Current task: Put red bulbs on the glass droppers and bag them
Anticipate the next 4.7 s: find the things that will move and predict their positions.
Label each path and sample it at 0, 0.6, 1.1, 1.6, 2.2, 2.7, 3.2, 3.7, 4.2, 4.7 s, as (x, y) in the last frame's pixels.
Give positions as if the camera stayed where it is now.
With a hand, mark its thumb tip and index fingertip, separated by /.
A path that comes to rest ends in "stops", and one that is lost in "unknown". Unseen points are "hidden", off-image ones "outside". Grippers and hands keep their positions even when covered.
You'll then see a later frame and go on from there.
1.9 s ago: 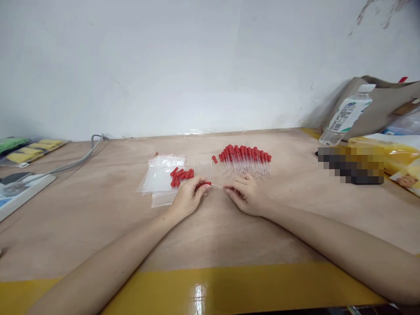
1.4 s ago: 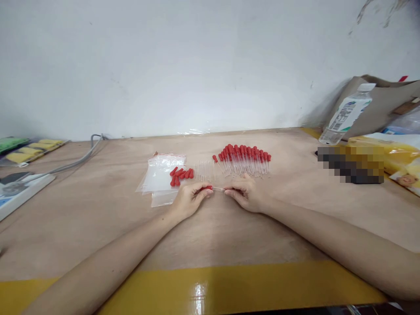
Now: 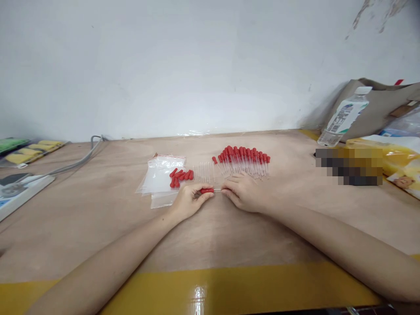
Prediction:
red rubber bulb: (207, 191) (216, 157) stops
clear glass dropper tube: (222, 191) (221, 169) hidden hidden hidden hidden hidden hidden hidden hidden
red rubber bulb: hidden hidden hidden hidden hidden (205, 183) (205, 182) (208, 188) (207, 190) (208, 193)
clear glass dropper tube: hidden hidden hidden (216, 176) (227, 182) (223, 180) (220, 185) (221, 189) (224, 187) (223, 191)
left hand: (213, 194)/(214, 188) (207, 193)/(206, 196) (207, 193)/(205, 196) (182, 177)/(178, 178) (165, 180)/(170, 177) (207, 186)/(210, 184) (209, 185)/(211, 185) (211, 190)/(214, 192) (213, 194)/(214, 189) (215, 196)/(216, 193)
right hand: (225, 192)/(226, 195) (220, 163)/(223, 166) (215, 164)/(221, 166) (222, 179)/(223, 182) (230, 181)/(233, 185) (231, 181)/(222, 180) (224, 188)/(220, 189) (225, 191)/(221, 194) (228, 188)/(226, 189) (222, 190)/(222, 195)

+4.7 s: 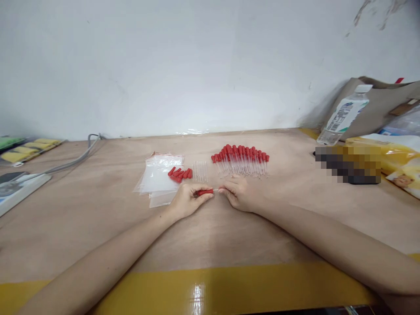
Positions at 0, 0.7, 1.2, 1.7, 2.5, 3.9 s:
red rubber bulb: (206, 192) (219, 159) (218, 154) hidden hidden hidden
clear glass dropper tube: (222, 190) (230, 175) (224, 168) hidden hidden hidden
red rubber bulb: hidden hidden hidden (181, 175) (190, 168) (208, 194)
clear glass dropper tube: hidden hidden hidden (208, 172) (230, 176) (223, 194)
left hand: (213, 195)/(214, 192) (205, 192)/(203, 183) (206, 192)/(204, 191) (188, 172)/(187, 174) (186, 173)/(186, 173) (213, 197)/(214, 198)
right hand: (220, 189)/(221, 194) (227, 169)/(232, 178) (219, 160)/(225, 162) (211, 170)/(215, 169) (235, 179)/(234, 178) (225, 193)/(222, 197)

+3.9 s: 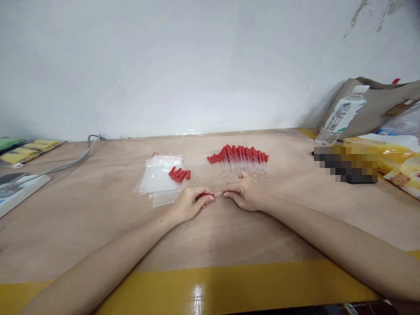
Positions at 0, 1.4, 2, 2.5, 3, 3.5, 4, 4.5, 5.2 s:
red rubber bulb: (208, 194) (208, 191) (217, 154) hidden hidden hidden hidden hidden hidden
clear glass dropper tube: (222, 194) (222, 191) (221, 168) hidden hidden hidden hidden hidden hidden
red rubber bulb: hidden hidden hidden hidden hidden (173, 170) (205, 189) (206, 183) (207, 187)
clear glass dropper tube: hidden hidden hidden hidden (220, 176) (222, 184) (224, 179) (221, 184) (222, 187)
left hand: (213, 197)/(214, 198) (212, 194)/(214, 187) (216, 201)/(224, 196) (216, 201)/(224, 196) (188, 177)/(184, 179) (176, 183)/(179, 180) (209, 191)/(212, 189) (209, 184)/(211, 185) (212, 189)/(213, 190)
right hand: (224, 192)/(222, 197) (224, 193)/(225, 196) (220, 160)/(222, 163) (208, 165)/(213, 166) (224, 186)/(227, 187) (227, 185)/(230, 187) (230, 182)/(225, 182) (226, 187)/(221, 187) (225, 188)/(221, 190)

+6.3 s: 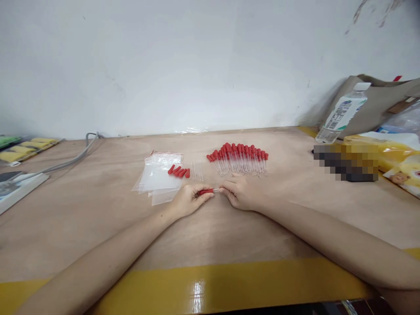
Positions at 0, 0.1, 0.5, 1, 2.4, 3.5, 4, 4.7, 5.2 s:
red rubber bulb: (206, 191) (206, 191) (214, 180) (218, 151) hidden hidden hidden hidden hidden
clear glass dropper tube: (221, 190) (221, 190) (229, 183) (223, 165) hidden hidden hidden hidden hidden
red rubber bulb: hidden hidden hidden hidden (195, 174) (205, 184) (206, 185) (207, 190) (206, 189)
clear glass dropper tube: hidden hidden hidden hidden (227, 181) (222, 186) stops
left hand: (212, 195)/(214, 193) (212, 194)/(214, 192) (210, 191)/(210, 179) (212, 195)/(214, 192) (191, 178)/(191, 176) (210, 187)/(211, 186) (211, 188)/(212, 189) (213, 192)/(214, 189) (212, 192)/(213, 191)
right hand: (220, 189)/(224, 194) (220, 189)/(223, 194) (230, 182)/(230, 187) (220, 158)/(223, 160) (232, 181)/(234, 183) (226, 190)/(221, 187) (225, 190)/(219, 188) (228, 190)/(219, 188) (229, 187)/(224, 189)

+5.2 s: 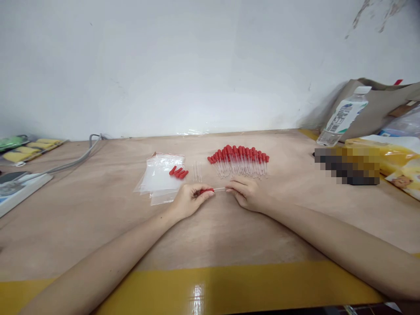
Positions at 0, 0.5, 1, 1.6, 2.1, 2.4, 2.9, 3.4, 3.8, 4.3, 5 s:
red rubber bulb: (207, 191) (207, 194) (207, 191) (208, 193) (208, 192) (207, 191) (226, 145) (221, 151) hidden hidden hidden
clear glass dropper tube: (223, 189) (223, 194) (223, 190) (223, 193) (223, 192) (223, 191) (235, 165) (227, 165) hidden hidden hidden
red rubber bulb: hidden hidden hidden hidden hidden hidden hidden hidden hidden (179, 174) (206, 193)
clear glass dropper tube: hidden hidden hidden hidden hidden hidden hidden (200, 171) (200, 171) (207, 174) (226, 187)
left hand: (213, 193)/(214, 193) (215, 197)/(216, 196) (213, 195)/(214, 188) (212, 197)/(218, 190) (213, 198)/(215, 181) (212, 195)/(213, 189) (209, 191)/(210, 193) (208, 193)/(200, 196) (205, 189)/(200, 192) (187, 176)/(180, 174) (208, 196)/(208, 189)
right hand: (230, 189)/(225, 191) (225, 194)/(223, 196) (226, 192)/(224, 193) (226, 194)/(224, 197) (227, 194)/(224, 197) (229, 193)/(223, 193) (230, 159)/(232, 164) (219, 161)/(225, 166) (204, 168)/(207, 168) (212, 177)/(213, 175) (236, 185)/(234, 188)

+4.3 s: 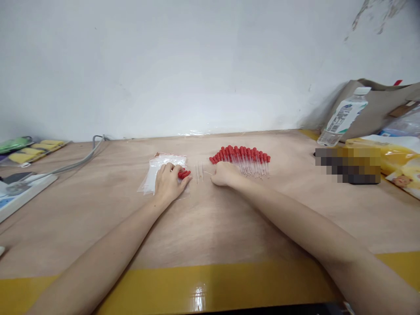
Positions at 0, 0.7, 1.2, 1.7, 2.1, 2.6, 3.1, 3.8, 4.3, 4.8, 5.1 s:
red rubber bulb: (182, 174) (209, 192) (208, 184) (210, 185) (212, 191) (210, 189) (210, 190) (214, 185) (215, 155) hidden hidden
clear glass dropper tube: (210, 174) (229, 186) (226, 185) (226, 186) (227, 191) (227, 187) (226, 190) (230, 190) (221, 169) hidden hidden
left hand: (189, 175)/(183, 174) (211, 195)/(211, 189) (213, 186)/(214, 185) (215, 188)/(216, 189) (217, 194)/(218, 195) (217, 193)/(217, 189) (218, 195)/(218, 193) (213, 190)/(212, 176) (214, 194)/(216, 193) (207, 186)/(207, 188) (195, 178)/(194, 175)
right hand: (215, 177)/(215, 175) (239, 185)/(236, 188) (232, 187)/(229, 187) (229, 190)/(224, 191) (230, 191)/(224, 194) (231, 190)/(225, 187) (230, 191)/(225, 193) (232, 190)/(232, 195) (217, 162)/(221, 166) (209, 163)/(214, 167) (205, 171)/(210, 170)

